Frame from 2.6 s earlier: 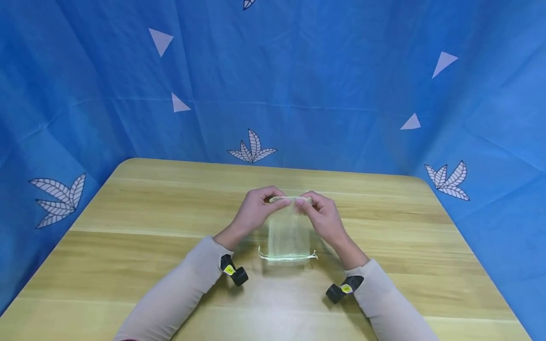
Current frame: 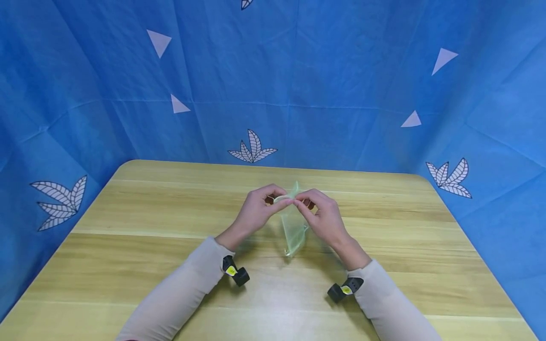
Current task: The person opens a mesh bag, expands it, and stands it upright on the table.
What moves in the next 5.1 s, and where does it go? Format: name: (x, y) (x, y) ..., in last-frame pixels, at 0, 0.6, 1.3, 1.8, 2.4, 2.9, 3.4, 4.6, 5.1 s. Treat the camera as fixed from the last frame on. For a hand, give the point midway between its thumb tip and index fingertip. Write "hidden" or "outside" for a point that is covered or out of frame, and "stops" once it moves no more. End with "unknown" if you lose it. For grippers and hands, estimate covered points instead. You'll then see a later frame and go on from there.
right hand: (296, 202) (301, 198) (300, 199) (298, 201) (298, 201) (303, 196) (305, 195) (300, 198) (299, 197)

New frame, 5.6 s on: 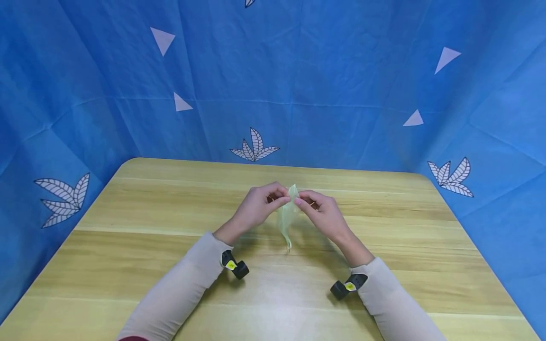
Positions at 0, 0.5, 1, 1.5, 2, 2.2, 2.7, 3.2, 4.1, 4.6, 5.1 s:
pale green mesh drawstring bag: (288, 214) (289, 208) (292, 205) (292, 208) (290, 215) (291, 217) (292, 217) (290, 212) (291, 214) (292, 207) (290, 199)

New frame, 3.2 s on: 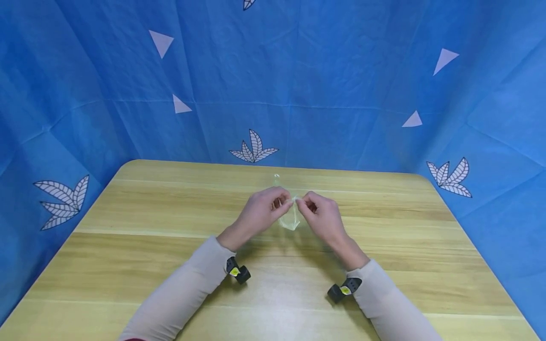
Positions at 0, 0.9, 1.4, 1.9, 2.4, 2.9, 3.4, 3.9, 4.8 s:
pale green mesh drawstring bag: (289, 213) (290, 215) (291, 208) (289, 200) (292, 199) (296, 196) (290, 190) (291, 187) (290, 181)

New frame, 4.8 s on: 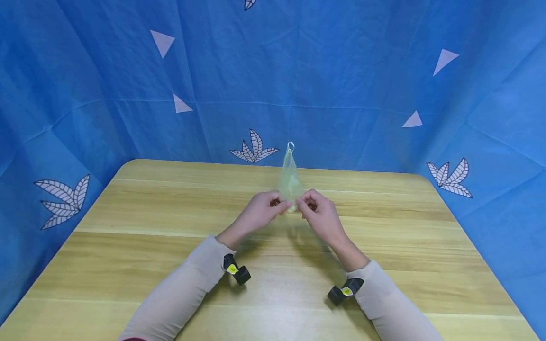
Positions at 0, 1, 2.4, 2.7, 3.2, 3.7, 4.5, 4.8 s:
pale green mesh drawstring bag: (290, 181) (291, 186) (291, 200) (293, 199) (289, 203) (289, 209) (293, 210) (290, 213)
left hand: (289, 206) (279, 195) (289, 197) (290, 197) (286, 193) (287, 201) (289, 206) (292, 200)
right hand: (299, 203) (304, 192) (301, 198) (305, 196) (298, 201) (294, 198) (307, 204) (301, 204)

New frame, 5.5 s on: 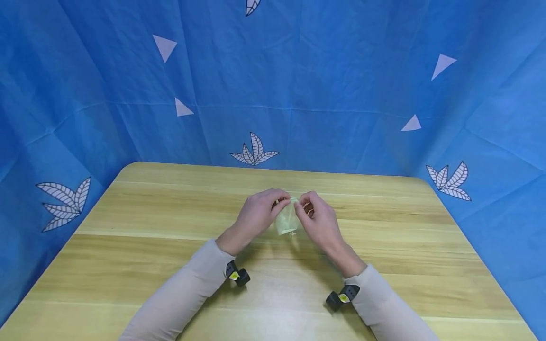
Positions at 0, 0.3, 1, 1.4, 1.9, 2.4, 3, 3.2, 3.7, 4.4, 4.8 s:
pale green mesh drawstring bag: (288, 217) (288, 219) (291, 209) (290, 210) (286, 210) (292, 210) (292, 205) (293, 205) (293, 197) stops
left hand: (292, 201) (293, 202) (295, 204) (292, 203) (287, 201) (289, 209) (288, 205) (289, 209) (288, 212) (286, 206) (286, 205)

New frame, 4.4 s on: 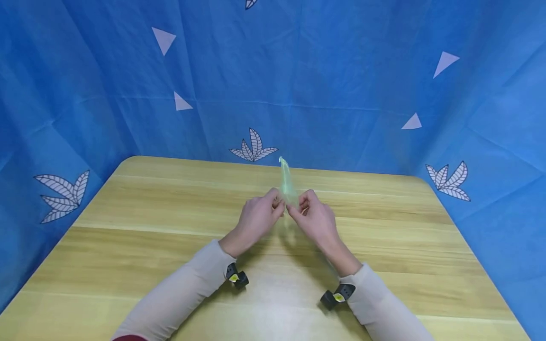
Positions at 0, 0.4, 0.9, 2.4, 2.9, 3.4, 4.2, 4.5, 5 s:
left hand: (284, 203) (284, 202) (285, 195) (278, 201) (280, 197) (274, 194) (278, 196) (280, 199) (279, 201)
right hand: (295, 205) (296, 206) (299, 209) (308, 202) (308, 197) (304, 198) (310, 199) (309, 197) (305, 203)

